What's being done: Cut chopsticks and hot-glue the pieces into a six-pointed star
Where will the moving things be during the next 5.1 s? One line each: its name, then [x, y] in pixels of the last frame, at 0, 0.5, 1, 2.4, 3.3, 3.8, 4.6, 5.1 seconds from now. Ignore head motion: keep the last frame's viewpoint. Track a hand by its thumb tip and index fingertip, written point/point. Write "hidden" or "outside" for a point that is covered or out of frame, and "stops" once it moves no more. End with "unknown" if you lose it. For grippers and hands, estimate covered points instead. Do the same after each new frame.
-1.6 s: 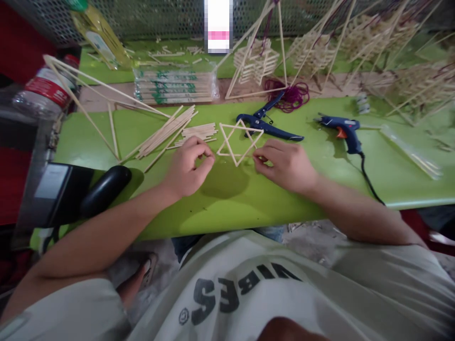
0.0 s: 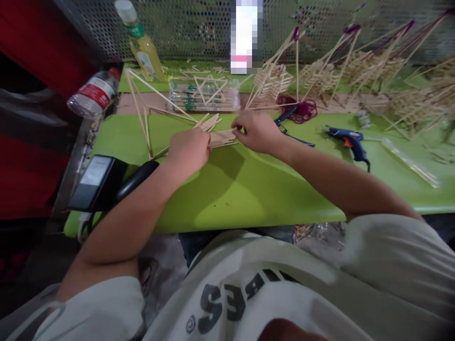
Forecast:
bunch of short chopstick pieces: hidden [222, 144] [223, 148] [248, 158] stops
left hand: [206, 146]/[205, 148] [206, 146]/[209, 150] [210, 151]/[218, 151] [255, 162]/[248, 164] [255, 158]/[242, 166] [201, 151]/[183, 152] [257, 152]/[244, 153] [260, 157]/[252, 159]
right hand: [236, 129]/[232, 130] [237, 144]/[233, 146] [234, 150]/[230, 152] [249, 161]/[248, 166] [249, 157]/[248, 165] [248, 158]/[250, 164] [248, 158]/[249, 166] [246, 162]/[255, 172]

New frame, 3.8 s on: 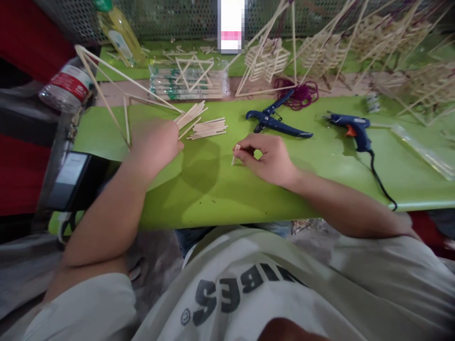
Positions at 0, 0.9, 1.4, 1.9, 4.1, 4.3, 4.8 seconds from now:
blue pipe cutter: [271, 121] [271, 121] [271, 121] [271, 121] [347, 77] [288, 110] [298, 119]
bunch of short chopstick pieces: [235, 153] [236, 153] [234, 153] [231, 153] [219, 146] stops
long wooden chopstick: hidden [231, 119] [233, 118] [236, 115] [221, 98] stops
left hand: [190, 144]/[169, 146] [239, 146]/[230, 146] [244, 150]/[239, 152] [243, 149]/[237, 150] [231, 139]/[225, 144] stops
right hand: [233, 152]/[237, 158] [233, 152]/[236, 160] [233, 155]/[243, 166] [262, 143]/[267, 108] [382, 37]/[309, 77] [285, 99]/[275, 112] [275, 161]/[265, 145]

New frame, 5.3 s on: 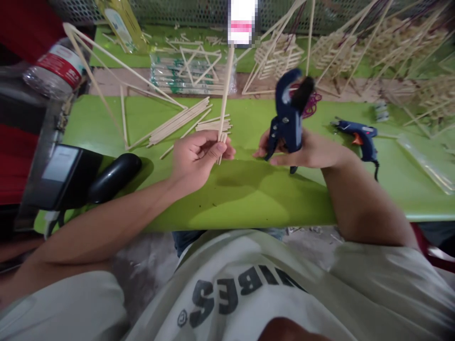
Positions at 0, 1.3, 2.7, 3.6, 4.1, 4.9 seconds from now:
blue pipe cutter: [289, 116] [248, 154] [247, 148] [247, 138] [234, 152] [232, 146]
bunch of short chopstick pieces: [222, 146] [225, 156] [222, 156] [203, 129] [208, 137] [210, 130]
long wooden chopstick: [226, 97] [264, 130] [245, 108] [243, 104] [226, 111] hidden
left hand: [234, 143]/[228, 145] [231, 156]/[232, 155] [237, 154]/[229, 160] [221, 141]/[217, 128] [238, 144]/[222, 147] [234, 136]/[218, 143]
right hand: [270, 166]/[262, 143] [263, 159]/[250, 132] [254, 157]/[260, 147] [250, 150]/[256, 146] [239, 156]/[247, 153] [237, 152]/[248, 151]

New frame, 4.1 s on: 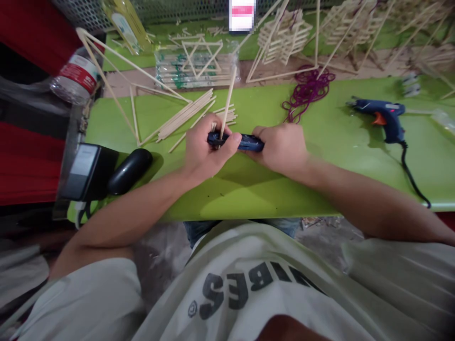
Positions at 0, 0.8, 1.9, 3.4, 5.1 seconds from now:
blue pipe cutter: [240, 142] [238, 136] [271, 85] [268, 88] [301, 72]
bunch of short chopstick pieces: [213, 127] [213, 120] [221, 140] [223, 136] [214, 127]
left hand: [242, 131]/[227, 136] [238, 122]/[223, 133] [248, 150]/[230, 152] [240, 132]/[237, 141] [230, 116]/[230, 123]
right hand: [245, 147]/[253, 143] [244, 143]/[255, 141] [273, 102]/[275, 89] [272, 82]/[289, 76] [292, 103]/[293, 92]

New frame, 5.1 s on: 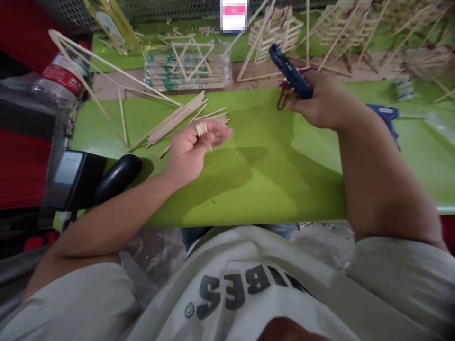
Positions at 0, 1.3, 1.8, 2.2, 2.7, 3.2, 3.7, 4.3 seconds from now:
blue pipe cutter: [294, 75] [312, 68] [278, 103] [270, 115] [257, 129] [257, 131] [256, 132] [253, 136]
bunch of short chopstick pieces: [203, 134] hidden [219, 142] [219, 144] [220, 146] stops
long wooden chopstick: hidden hidden [228, 108] [223, 111] [233, 102] [234, 98] [235, 101] [233, 104]
right hand: [285, 106]/[287, 95] [286, 98]/[290, 90] [264, 121]/[264, 108] [269, 132]/[266, 105] [270, 146]/[259, 121] [271, 146]/[258, 124] [269, 144]/[259, 126] [266, 142]/[260, 129]

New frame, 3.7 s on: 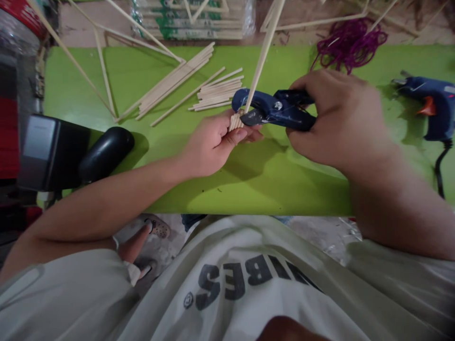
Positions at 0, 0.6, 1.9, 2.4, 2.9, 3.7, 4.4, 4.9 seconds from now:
blue pipe cutter: [277, 108] [273, 113] [272, 116] [266, 112] [253, 111] [242, 112] [243, 108] [246, 106]
bunch of short chopstick pieces: [235, 122] [233, 125] [233, 128] [233, 121] [207, 104] [204, 112] [208, 99] [207, 101]
long wooden chopstick: [263, 55] [259, 59] [272, 67] [265, 57] [259, 33] [238, 49] [237, 36] [240, 33]
left hand: [255, 130]/[255, 132] [252, 131]/[251, 136] [253, 128]/[251, 141] [248, 123]/[251, 135] [236, 126]/[242, 92] [240, 97]/[216, 102] [232, 81]/[223, 94] [238, 76]/[230, 93]
right hand: [294, 124]/[282, 99] [290, 122]/[283, 104] [290, 125]/[285, 114] [283, 126]/[280, 115] [269, 130]/[264, 121] [243, 125]/[255, 111] [259, 117]/[260, 113] [258, 113]/[263, 106]

